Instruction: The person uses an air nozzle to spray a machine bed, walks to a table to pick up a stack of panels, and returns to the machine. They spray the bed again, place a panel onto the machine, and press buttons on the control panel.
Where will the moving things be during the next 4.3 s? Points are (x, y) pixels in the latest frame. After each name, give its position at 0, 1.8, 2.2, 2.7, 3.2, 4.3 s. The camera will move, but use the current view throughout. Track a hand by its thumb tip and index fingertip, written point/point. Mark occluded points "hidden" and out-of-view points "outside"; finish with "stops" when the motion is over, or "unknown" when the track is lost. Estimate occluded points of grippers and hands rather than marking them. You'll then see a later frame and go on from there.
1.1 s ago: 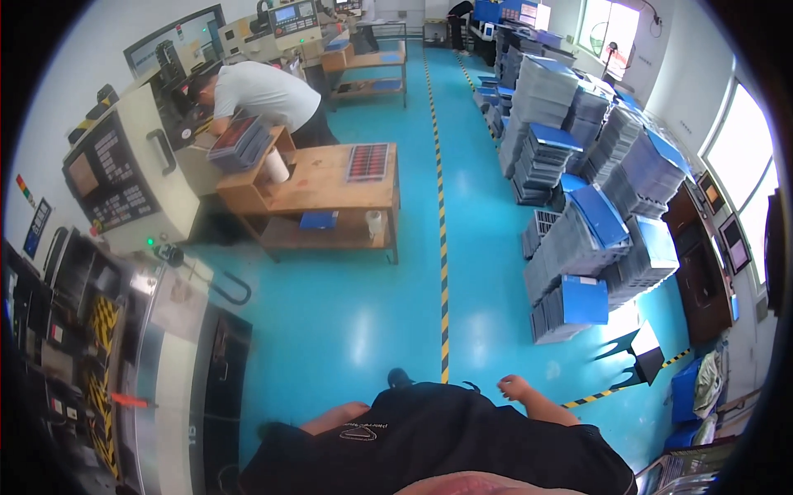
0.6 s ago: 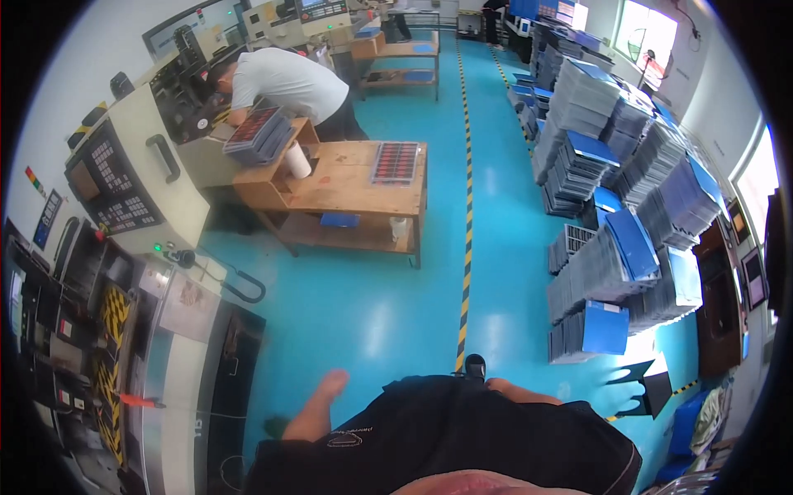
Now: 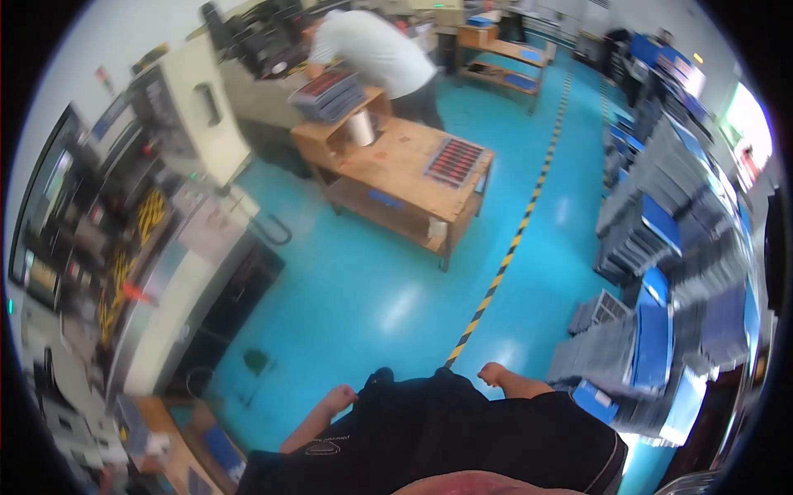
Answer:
left hand: (356, 397)/(353, 398) outside outside outside outside unknown
right hand: (478, 376)/(484, 381) (317, 477)/(318, 470) outside outside outside outside

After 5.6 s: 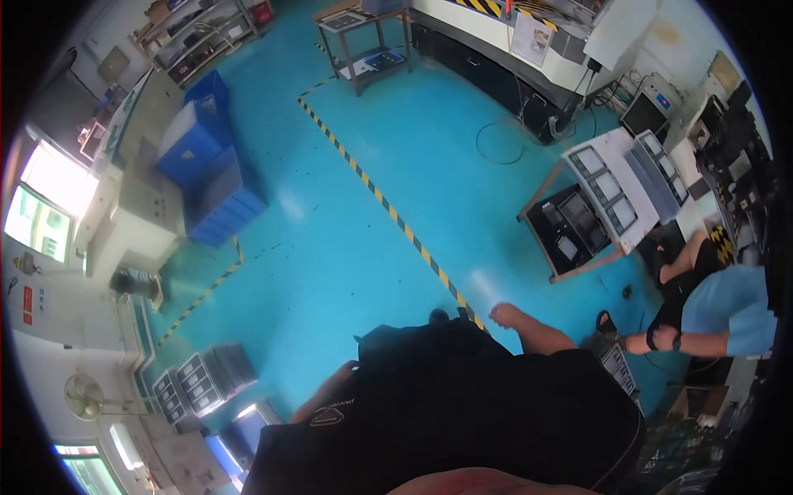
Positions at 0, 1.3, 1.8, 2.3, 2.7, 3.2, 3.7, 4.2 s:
orange air blow gun: (508, 7) (508, 7) (508, 7) outside (450, 5) (452, 1) outside outside
left hand: (359, 368)/(360, 367) (372, 148)/(370, 152) (366, 83)/(365, 86) (394, 25)/(395, 29) outside outside outside outside
right hand: (488, 317)/(492, 320) (482, 96)/(485, 100) (514, 33)/(531, 35) outside (444, 2)/(450, 5) outside outside outside

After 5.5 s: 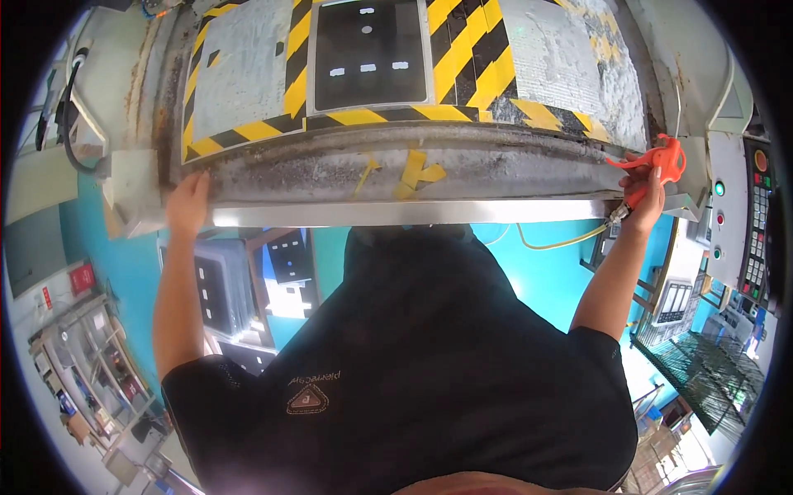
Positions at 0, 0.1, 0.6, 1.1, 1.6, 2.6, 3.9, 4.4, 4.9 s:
orange air blow gun: (659, 165) (660, 167) (648, 154) (642, 150) (627, 132) (627, 131) (627, 130) (546, 119) (647, 152)
right hand: (657, 165)/(640, 158) (657, 167)/(641, 159) (640, 158)/(624, 155) (634, 148)/(618, 150) (619, 132)/(606, 145) (622, 132)/(609, 138) (623, 131)/(610, 138) (545, 144)/(553, 146) (638, 150)/(620, 155)

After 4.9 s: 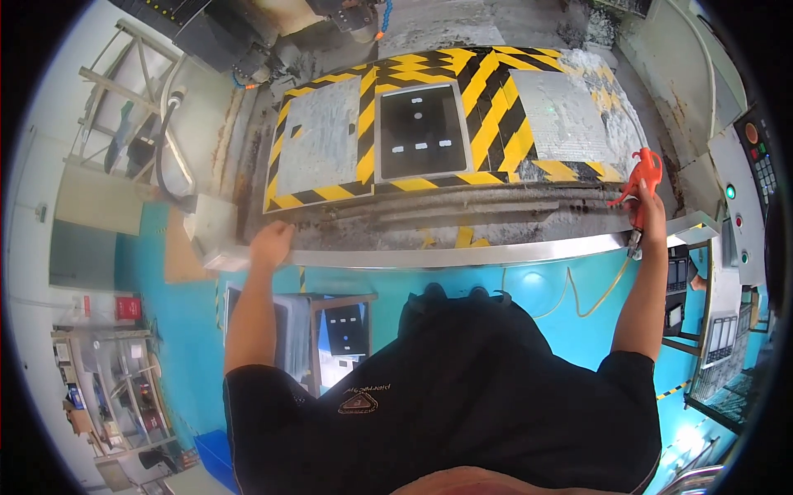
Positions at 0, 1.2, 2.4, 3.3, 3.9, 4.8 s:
orange air blow gun: (644, 176) (649, 272) (648, 307) stops
right hand: (636, 177)/(625, 189) (643, 279)/(631, 279) (642, 315)/(633, 317) (643, 317)/(632, 317) (643, 319)/(632, 320) (644, 312)/(633, 313)

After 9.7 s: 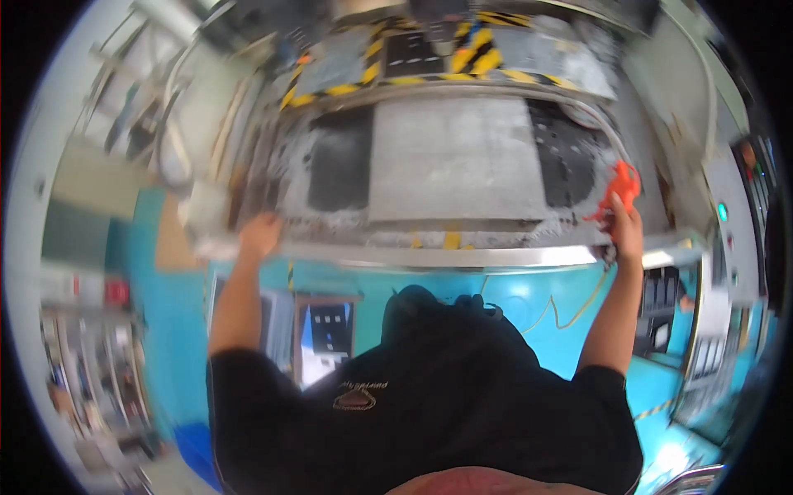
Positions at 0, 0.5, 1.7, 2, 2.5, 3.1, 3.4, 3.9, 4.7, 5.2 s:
orange air blow gun: (622, 189) (622, 175) (593, 170) (581, 174) (583, 170) stops
left hand: (280, 217)/(275, 220) (286, 205)/(285, 209) (268, 350)/(255, 369) (262, 348)/(265, 368) (264, 344)/(266, 367) (251, 349)/(258, 357) (264, 350)/(266, 365) (254, 363)/(258, 366) (269, 362)/(265, 363) (260, 362)/(266, 361)
right hand: (615, 192)/(606, 201) (619, 177)/(612, 188) (593, 164)/(584, 181) (588, 169)/(581, 187) (588, 165)/(580, 184) (588, 165)/(581, 182) (588, 165)/(581, 182) (580, 173)/(572, 191) (584, 168)/(574, 185) (588, 164)/(579, 181)

